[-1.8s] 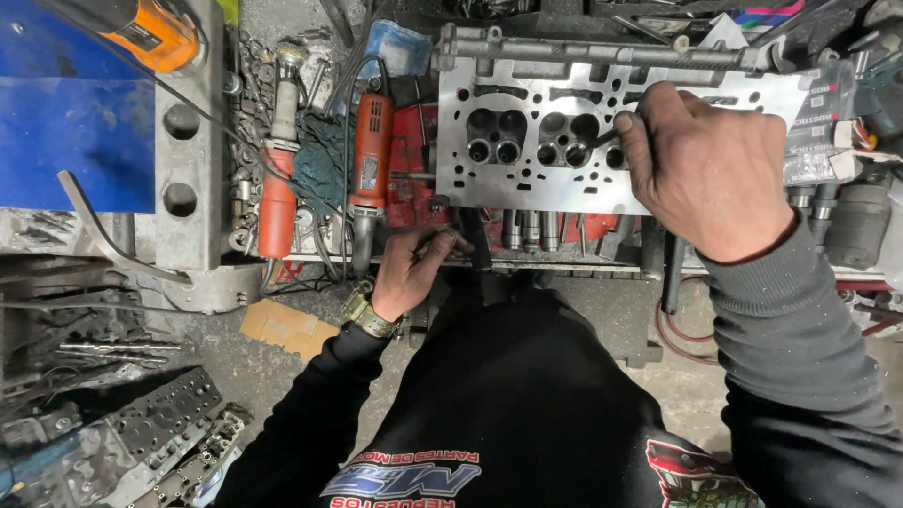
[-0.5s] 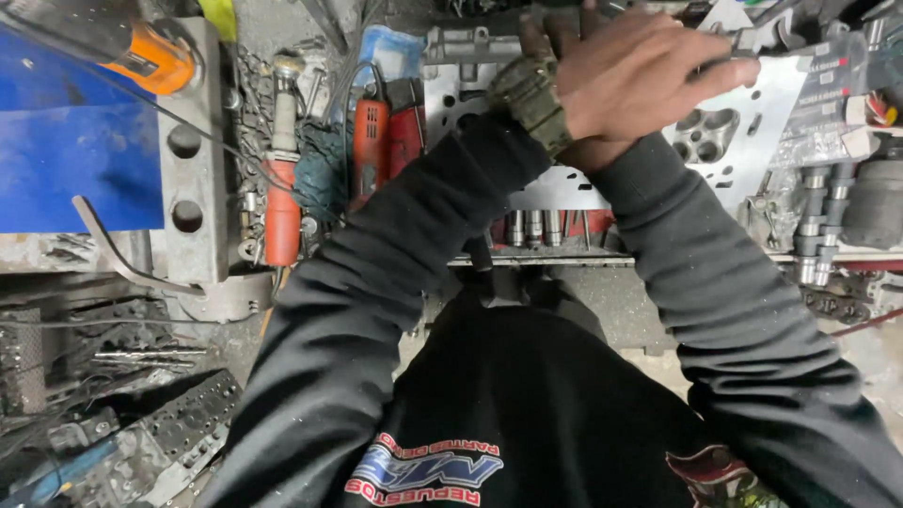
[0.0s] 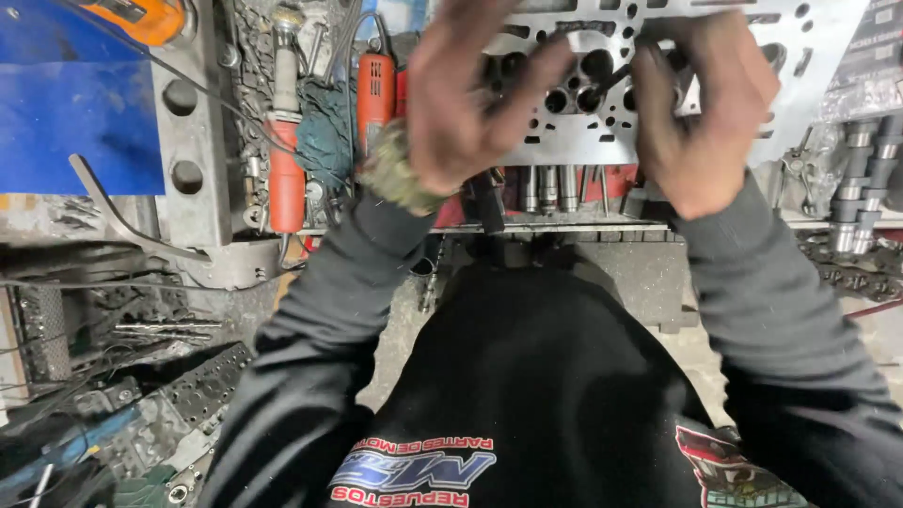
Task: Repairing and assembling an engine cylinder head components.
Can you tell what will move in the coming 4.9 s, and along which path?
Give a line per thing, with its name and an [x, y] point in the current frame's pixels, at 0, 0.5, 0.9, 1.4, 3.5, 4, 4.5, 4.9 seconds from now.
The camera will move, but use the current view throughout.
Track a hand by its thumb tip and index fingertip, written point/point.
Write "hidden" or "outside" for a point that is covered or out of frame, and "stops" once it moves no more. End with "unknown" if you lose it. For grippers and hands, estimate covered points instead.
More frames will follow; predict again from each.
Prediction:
orange die grinder with black vents: [374, 99] [380, 105] [384, 101] [318, 166] hidden [567, 36] [351, 117] [385, 114]
cylindrical steel grinding stone holder: [528, 188] [528, 188] [528, 188] [525, 188] hidden [772, 111] outside [528, 189]
dark cylindrical grinding stone holder: [670, 63] [595, 180] hidden hidden hidden hidden hidden hidden
right hand: [639, 73]/[639, 61] [575, 193]/[596, 191] [558, 185]/[574, 175] [526, 190]/[537, 187] [641, 43]/[618, 43] [588, 74]/[576, 85] [734, 216]/[759, 96] [520, 213]/[529, 174]

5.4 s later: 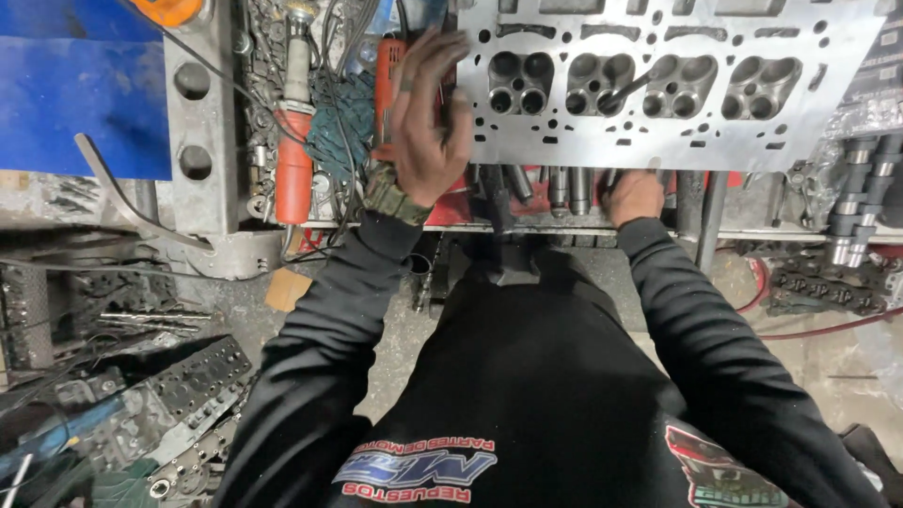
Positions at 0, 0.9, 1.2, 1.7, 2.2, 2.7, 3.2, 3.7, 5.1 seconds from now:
thin steel tool with black handle: hidden [605, 201] [692, 205] [695, 95] [677, 33] [606, 93] hidden hidden hidden
left hand: [467, 88]/[468, 51] [623, 162]/[600, 34] [631, 159]/[621, 17] [609, 124]/[644, 55] [577, 108]/[590, 45] [482, 64]/[434, 17] [478, 54]/[431, 5] [472, 54]/[431, 3] [482, 66]/[442, 9]
right hand: [614, 193]/[633, 196] [610, 216]/[613, 199] [701, 168]/[688, 192] [703, 109]/[687, 82] [690, 53]/[663, 50] [600, 156]/[674, 137] [663, 135]/[661, 115] [665, 141]/[670, 113] [583, 82]/[637, 113]

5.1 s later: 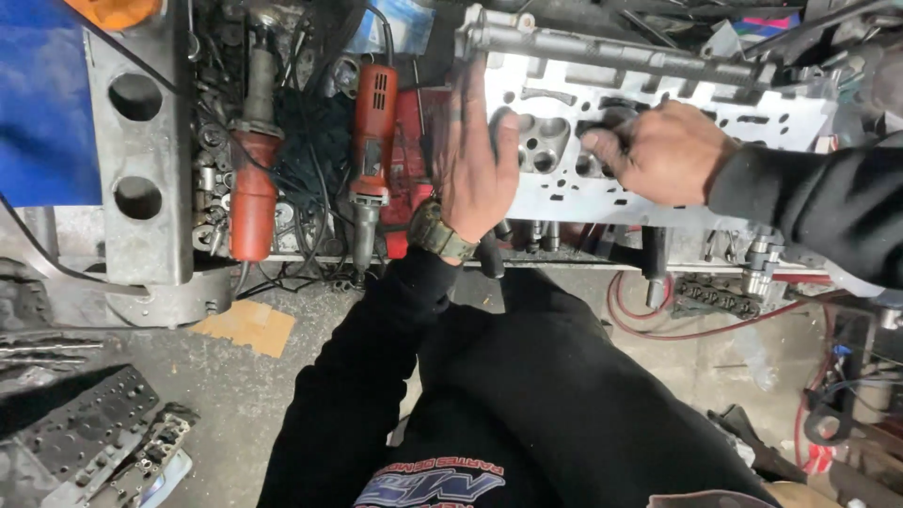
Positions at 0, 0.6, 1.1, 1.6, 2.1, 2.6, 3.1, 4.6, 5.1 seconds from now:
cylindrical steel grinding stone holder: hidden [510, 223] [510, 223] [510, 223] [510, 223] [510, 229] [798, 472] [871, 294] outside
thin steel tool with black handle: hidden [652, 162] [649, 157] [659, 250] hidden hidden hidden hidden hidden
small round grinding stone: hidden hidden hidden hidden hidden hidden [689, 367] [728, 200] [802, 213]
left hand: [510, 120]/[476, 59] [505, 120]/[468, 64] [551, 222]/[552, 169] [523, 260]/[533, 238] [557, 330]/[562, 316] [548, 313]/[527, 297] [770, 451]/[769, 434] [834, 291]/[858, 239] [893, 297]/outside
right hand: [597, 140]/[644, 173] [640, 178]/[631, 143] [649, 178]/[637, 146] [653, 254]/[648, 235] [553, 216]/[559, 193] [485, 229]/[501, 219] [641, 420]/[647, 414] [654, 235]/[711, 178] [766, 207]/[716, 194]

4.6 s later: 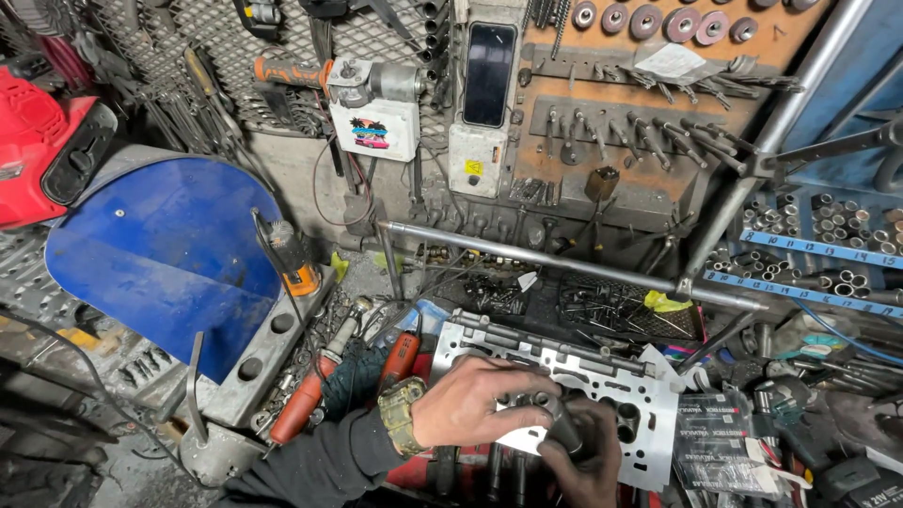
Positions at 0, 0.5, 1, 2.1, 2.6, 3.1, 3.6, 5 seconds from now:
cylindrical steel grinding stone holder: [560, 425] [580, 438] [591, 432] [470, 468] outside outside outside outside
small round grinding stone: [540, 399] [566, 403] [576, 401] [497, 443] [480, 476] outside outside [505, 497]
left hand: [542, 422]/[551, 395] [569, 427]/[580, 396] [584, 425]/[590, 392] [475, 457]/[469, 426] [462, 499]/[456, 467] outside outside [499, 481]/[515, 479]
right hand: [542, 451]/[569, 408] [584, 420]/[549, 405] [596, 409]/[557, 420] [530, 460]/[509, 451] [515, 489]/[488, 489] outside outside outside

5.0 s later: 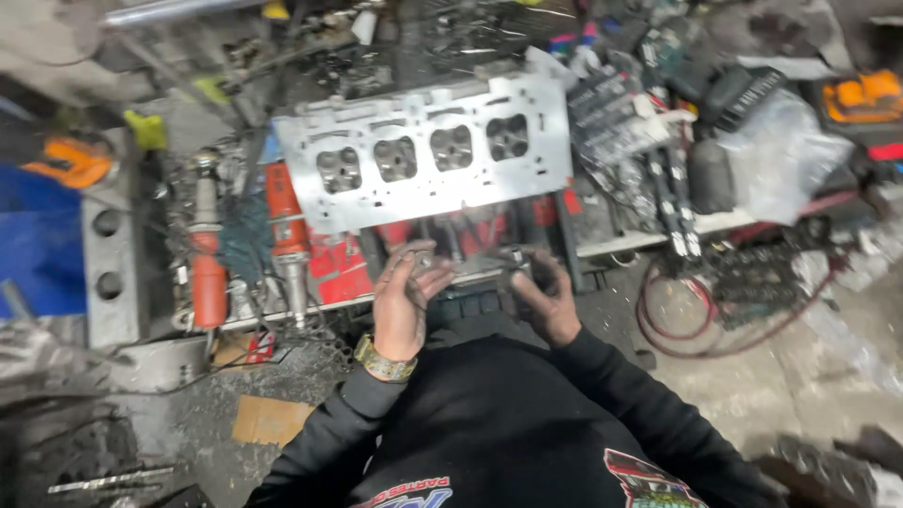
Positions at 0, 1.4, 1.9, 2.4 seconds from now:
cylindrical steel grinding stone holder: [525, 271] [450, 123] [457, 123] [466, 127]
small round grinding stone: [422, 261] [384, 109] [332, 30] outside
left hand: [410, 251]/[426, 242] [391, 107]/[410, 114] [350, 24]/[363, 26] outside
right hand: [519, 279]/[516, 262] [439, 132]/[433, 108] [450, 130]/[440, 112] [459, 132]/[450, 112]

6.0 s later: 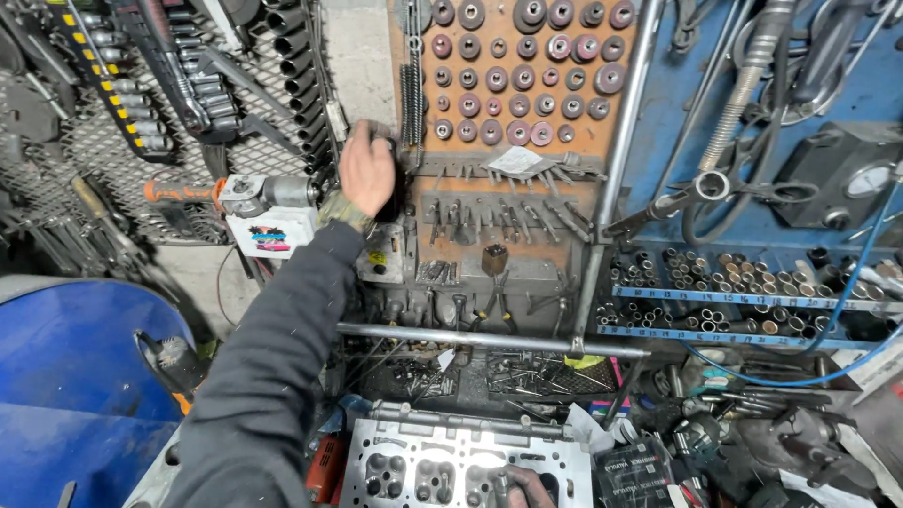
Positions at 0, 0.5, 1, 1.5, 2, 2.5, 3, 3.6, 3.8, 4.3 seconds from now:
cylindrical steel grinding stone holder: [502, 490] [485, 501] outside outside outside outside outside outside outside outside
small round grinding stone: [381, 143] [449, 473] [434, 491] outside outside outside outside outside outside outside
left hand: [385, 143]/[386, 137] [440, 469]/[459, 477] [433, 493]/[442, 488] outside/[437, 504] outside/[429, 503] outside outside outside outside outside
right hand: [516, 486]/[500, 475] outside/[475, 481] outside/[454, 500] outside outside outside outside outside outside outside

